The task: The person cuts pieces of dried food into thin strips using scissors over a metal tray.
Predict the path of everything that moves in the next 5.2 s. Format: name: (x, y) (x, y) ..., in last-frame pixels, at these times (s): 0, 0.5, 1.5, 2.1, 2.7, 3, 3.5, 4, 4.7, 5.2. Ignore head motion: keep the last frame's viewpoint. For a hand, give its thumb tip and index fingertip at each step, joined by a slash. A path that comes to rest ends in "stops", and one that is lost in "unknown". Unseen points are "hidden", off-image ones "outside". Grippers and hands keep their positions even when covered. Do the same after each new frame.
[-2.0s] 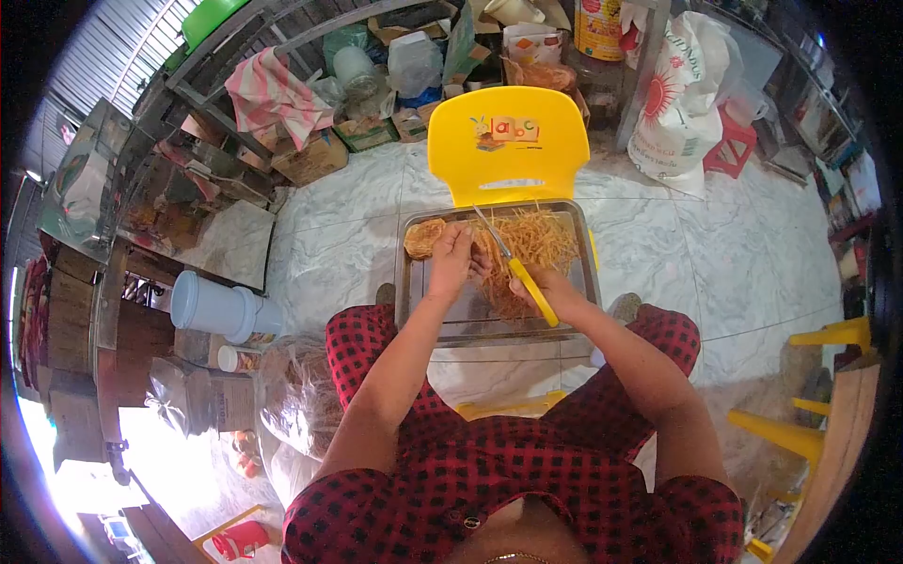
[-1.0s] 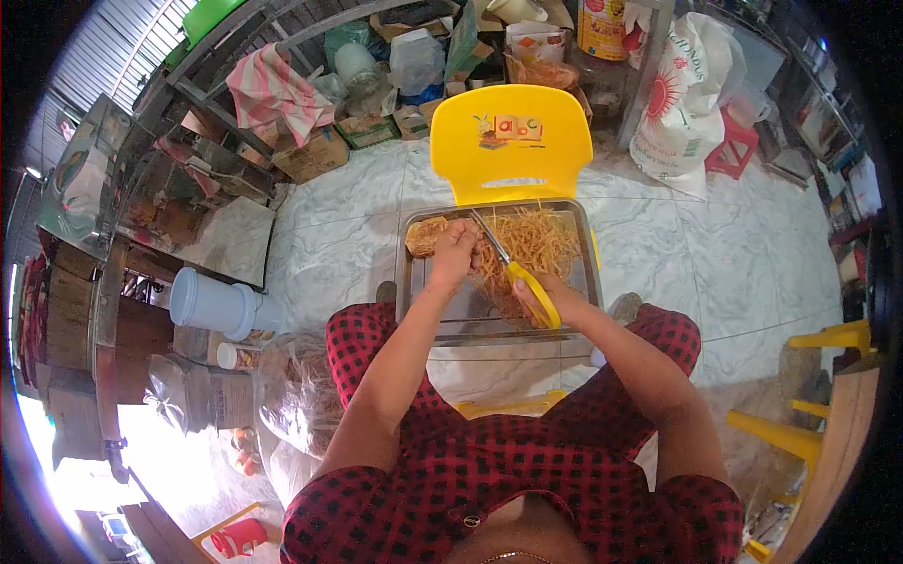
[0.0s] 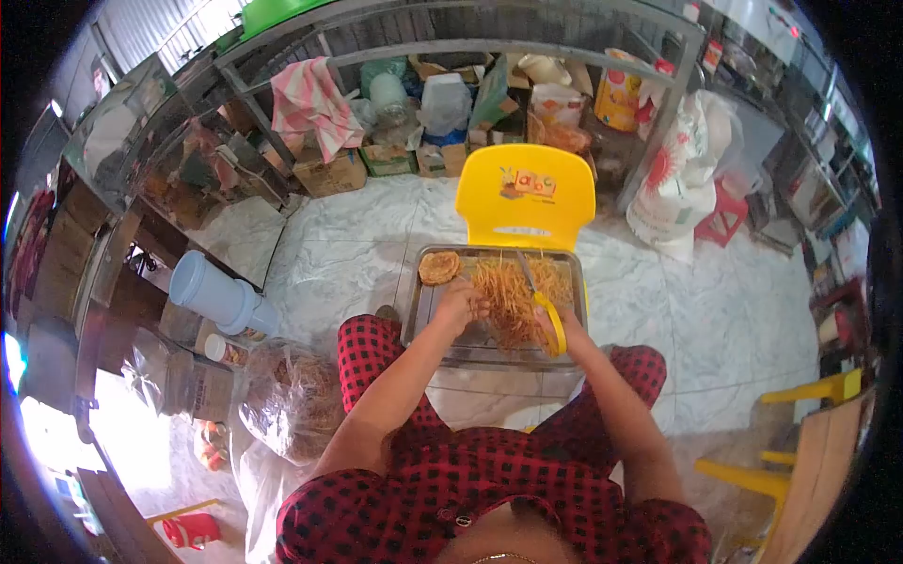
yellow-handled scissors: (540, 300) (546, 321) (522, 319) (533, 305) (524, 271) (532, 267) (513, 307) (514, 306) (518, 305) (520, 300)
small piece of dried food: (477, 305) (459, 315) (503, 338) (511, 346) (501, 311) (483, 286) (474, 272) (479, 271) (489, 274) (494, 269)
left hand: (473, 283)/(477, 288) (459, 303)/(457, 297) (501, 329)/(498, 328) (509, 335)/(510, 335) (499, 308)/(503, 307) (478, 271)/(482, 275) (467, 255)/(472, 257) (474, 251)/(476, 254) (485, 257)/(487, 261) (489, 257)/(491, 259)
right hand: (535, 310)/(534, 319) (531, 339)/(538, 343) (506, 350)/(515, 329) (518, 341)/(522, 328) (514, 309)/(513, 297) (517, 296)/(520, 297) (514, 328)/(506, 325) (512, 328)/(511, 322) (513, 327)/(513, 326) (514, 318)/(514, 318)

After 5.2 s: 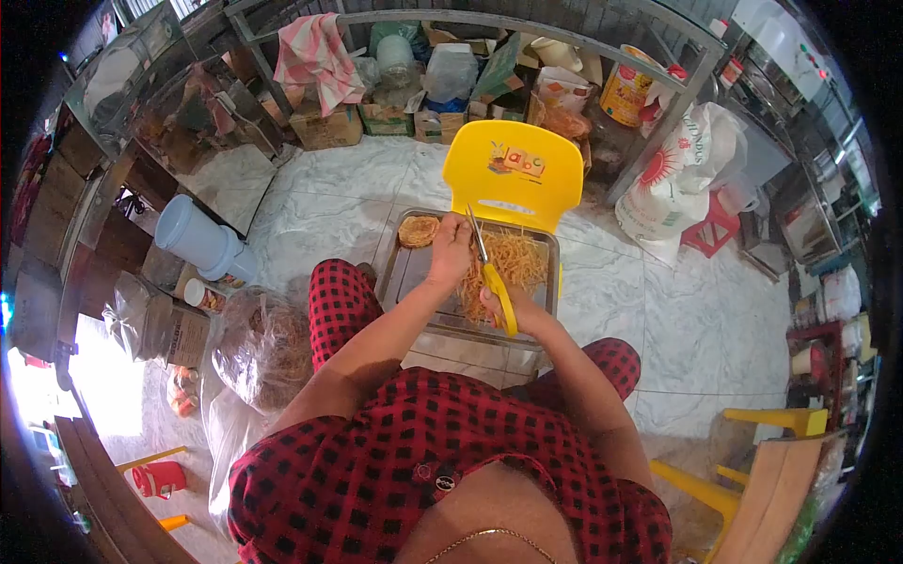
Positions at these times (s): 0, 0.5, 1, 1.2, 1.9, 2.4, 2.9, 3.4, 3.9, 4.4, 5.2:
right hand: (480, 289)/(482, 290) (480, 290)/(485, 287) (484, 291)/(492, 292) (500, 278)/(497, 295) (486, 293)/(489, 305) stops

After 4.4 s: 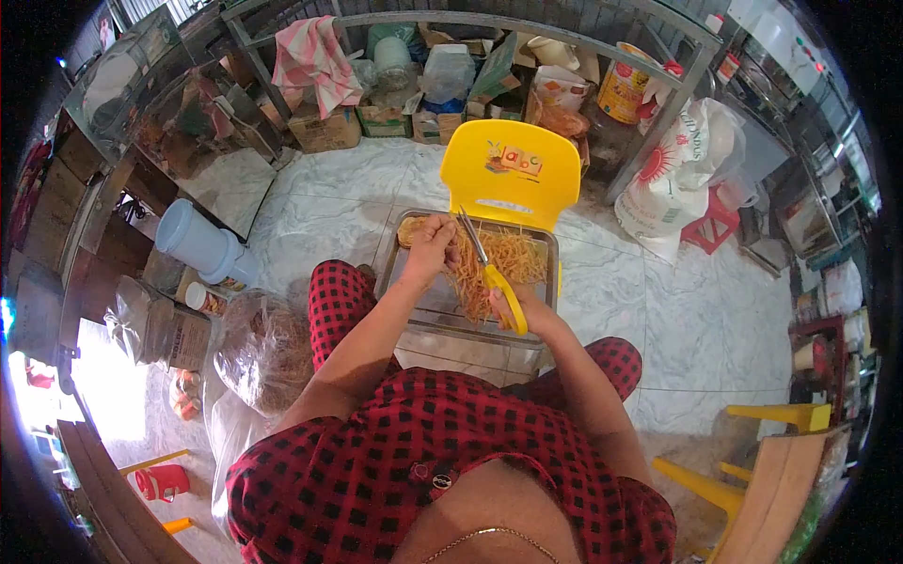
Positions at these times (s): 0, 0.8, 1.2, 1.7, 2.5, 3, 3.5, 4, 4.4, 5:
yellow-handled scissors: (491, 272) (489, 277) (489, 276) (492, 277) (489, 276) (490, 276) (498, 268) (548, 239) (573, 217) (561, 219)
left hand: (452, 226)/(454, 233) (457, 227)/(457, 237) (456, 227)/(459, 234) (455, 227)/(460, 231) (459, 228)/(462, 237) (458, 228)/(460, 237) (459, 230)/(460, 239) (453, 255)/(449, 244) (491, 278)/(488, 251) (426, 230)/(420, 216)
right hand: (487, 290)/(488, 299) (486, 292)/(487, 298) (487, 291)/(487, 297) (489, 292)/(489, 297) (485, 290)/(485, 299) (484, 294)/(487, 298) (492, 287)/(496, 296) (534, 256)/(537, 254) (554, 234)/(561, 237) (541, 237)/(551, 238)

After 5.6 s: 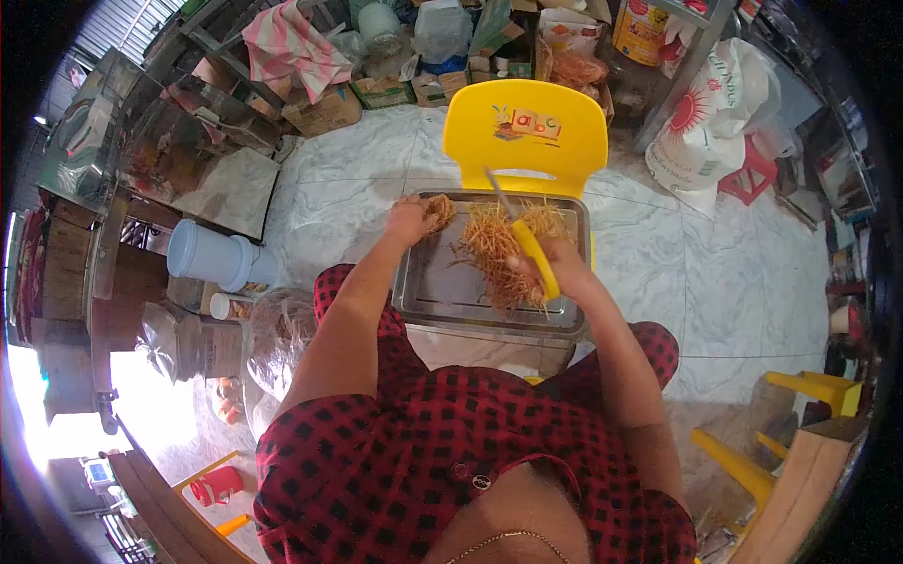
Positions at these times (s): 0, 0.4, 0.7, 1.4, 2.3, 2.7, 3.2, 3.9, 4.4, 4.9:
yellow-handled scissors: (522, 233) (474, 258) (461, 255) (465, 238) (564, 244) (556, 245) (548, 246) (558, 239) (505, 288) (508, 293)
flat pale slice of dried food: (439, 211) (435, 211) (436, 209) (408, 190) (506, 237) (501, 240) (505, 260) (497, 244) (445, 209) (455, 215)
left hand: (436, 216)/(426, 204) (438, 222)/(430, 214) (438, 218)/(430, 203) (387, 187)/(391, 188) (503, 271)/(493, 261) (506, 286)/(497, 270) (506, 307)/(514, 289) (493, 256)/(500, 254) (441, 222)/(444, 215) (455, 227)/(458, 223)
right hand: (509, 262)/(523, 261) (460, 275)/(476, 281) (451, 265)/(460, 276) (451, 274)/(465, 262) (540, 263)/(541, 245) (534, 269)/(534, 250) (529, 275)/(525, 253) (522, 281)/(536, 249) (500, 318)/(496, 307) (500, 323)/(499, 311)

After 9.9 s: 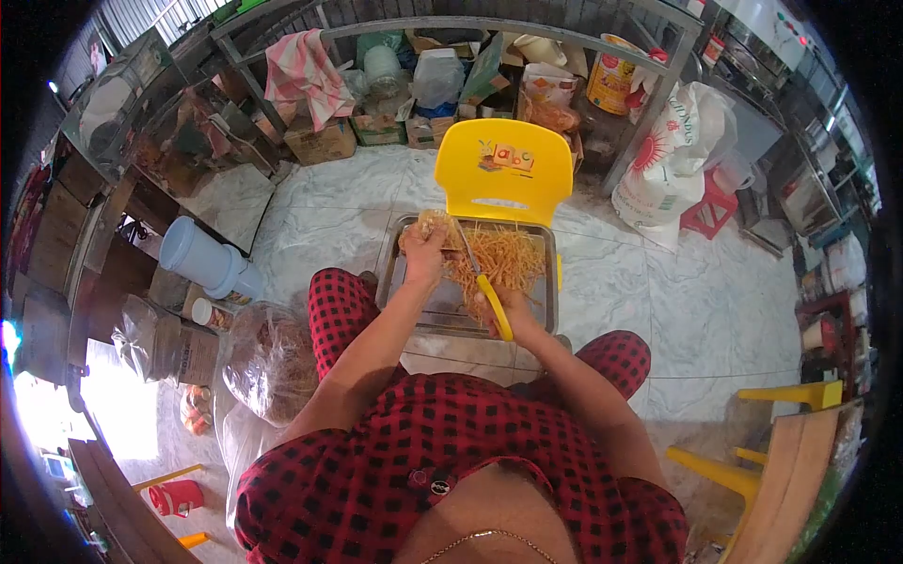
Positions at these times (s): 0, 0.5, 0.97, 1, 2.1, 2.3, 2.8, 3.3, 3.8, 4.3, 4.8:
left hand: (444, 226)/(442, 219) (458, 239)/(457, 231) (443, 233)/(444, 227) (441, 231)/(441, 226) (442, 222)/(443, 220) (457, 238)/(459, 238) (453, 241)/(453, 241) (435, 213)/(435, 208) (443, 216)/(444, 214) (459, 233)/(458, 234) (456, 239)/(456, 244)

